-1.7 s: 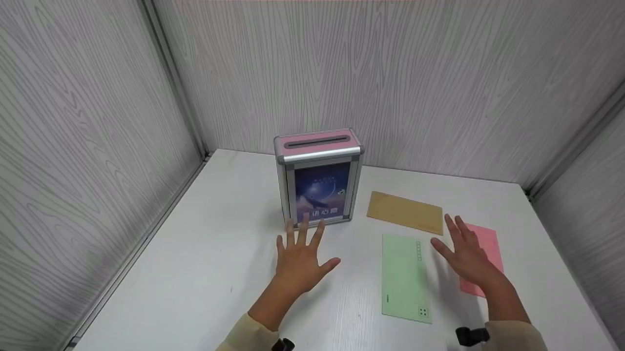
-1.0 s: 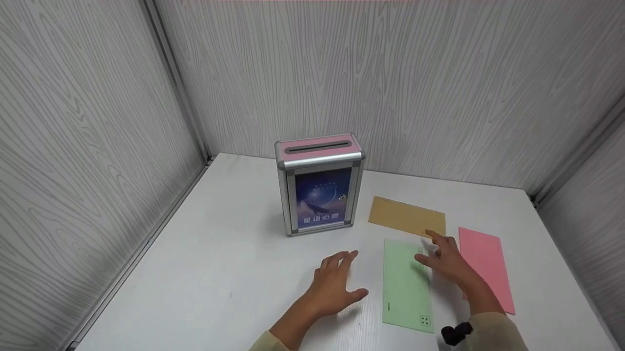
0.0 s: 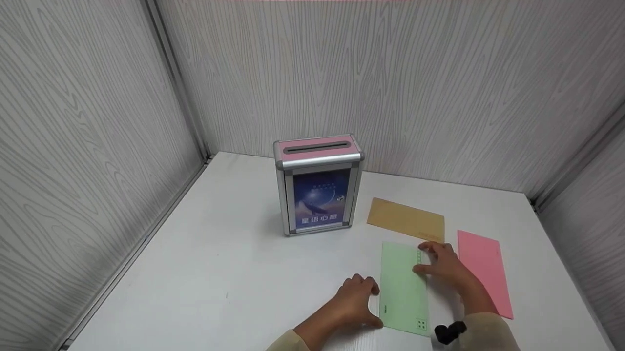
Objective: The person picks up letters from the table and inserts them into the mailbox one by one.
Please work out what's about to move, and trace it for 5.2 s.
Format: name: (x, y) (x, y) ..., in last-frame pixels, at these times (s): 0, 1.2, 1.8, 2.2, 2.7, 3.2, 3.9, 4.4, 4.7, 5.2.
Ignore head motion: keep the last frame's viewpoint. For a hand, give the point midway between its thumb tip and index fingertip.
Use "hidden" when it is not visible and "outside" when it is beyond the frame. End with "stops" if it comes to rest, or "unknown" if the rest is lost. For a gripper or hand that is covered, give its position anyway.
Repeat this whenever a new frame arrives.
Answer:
green envelope: (404, 288) (407, 286) (407, 287) (409, 287) (410, 285) (410, 280) (407, 266) (403, 259) (399, 257) (389, 258)
left hand: (375, 305) (377, 305) (378, 307) (379, 305) (381, 299) (376, 295) (368, 281) (363, 274) (360, 274) (358, 268)
right hand: (411, 253) (424, 246) (425, 242) (426, 242) (426, 242) (430, 237) (433, 222) (433, 213) (430, 212) (417, 213)

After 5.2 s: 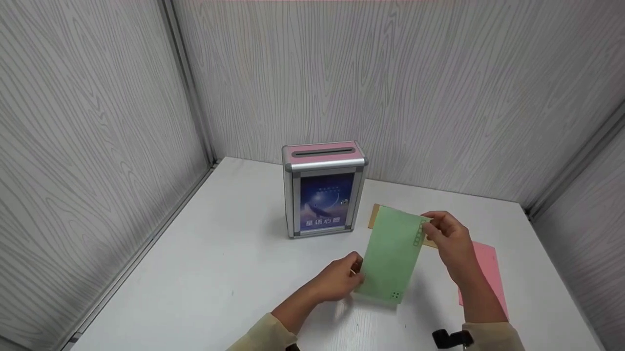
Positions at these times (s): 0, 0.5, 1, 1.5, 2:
green envelope: (392, 255) (378, 263) (368, 259) (364, 244) (358, 213)
left hand: (361, 268) (354, 241) (347, 234) (342, 224) (336, 202)
right hand: (417, 216) (401, 221) (389, 230) (384, 229) (379, 206)

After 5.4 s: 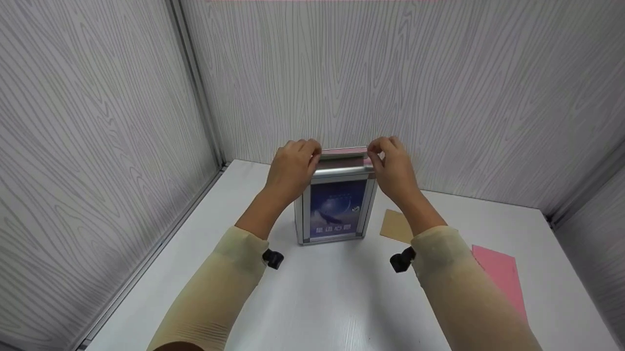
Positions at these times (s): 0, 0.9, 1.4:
left hand: (315, 151) (323, 162) (342, 210)
right hand: (365, 148) (401, 164) (456, 208)

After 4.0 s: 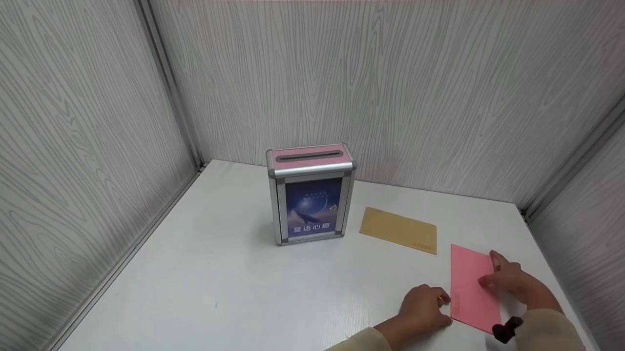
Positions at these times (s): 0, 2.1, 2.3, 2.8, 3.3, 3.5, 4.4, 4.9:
pink envelope: (475, 288) (476, 293) (476, 293) (476, 293) (473, 292) (473, 290) (469, 286) (455, 273)
left hand: (446, 307) (451, 309) (451, 309) (450, 309) (447, 303) (447, 302) (434, 295) (414, 287)
right hand: (479, 260) (475, 261) (475, 261) (474, 262) (479, 255) (483, 254) (487, 253) (483, 234)

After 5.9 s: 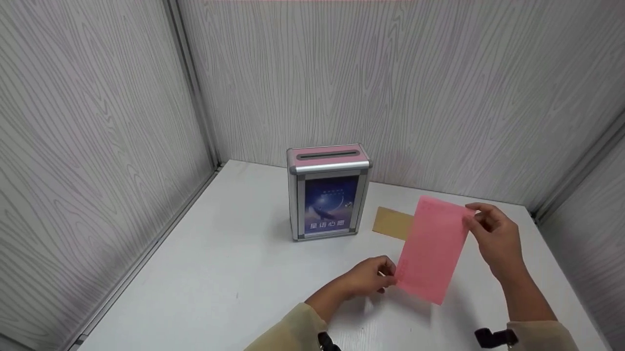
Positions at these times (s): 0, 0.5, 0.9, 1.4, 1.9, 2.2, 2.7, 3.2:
pink envelope: (434, 250) (421, 249) (408, 256) (396, 263) (378, 262) (367, 256) (353, 237) hidden
left hand: (392, 274) (383, 273) (380, 257) (371, 227) (356, 227) (346, 225) (331, 211) unknown
right hand: (461, 209) (445, 207) (429, 212) (412, 218) (399, 223) (389, 232) (375, 214) unknown

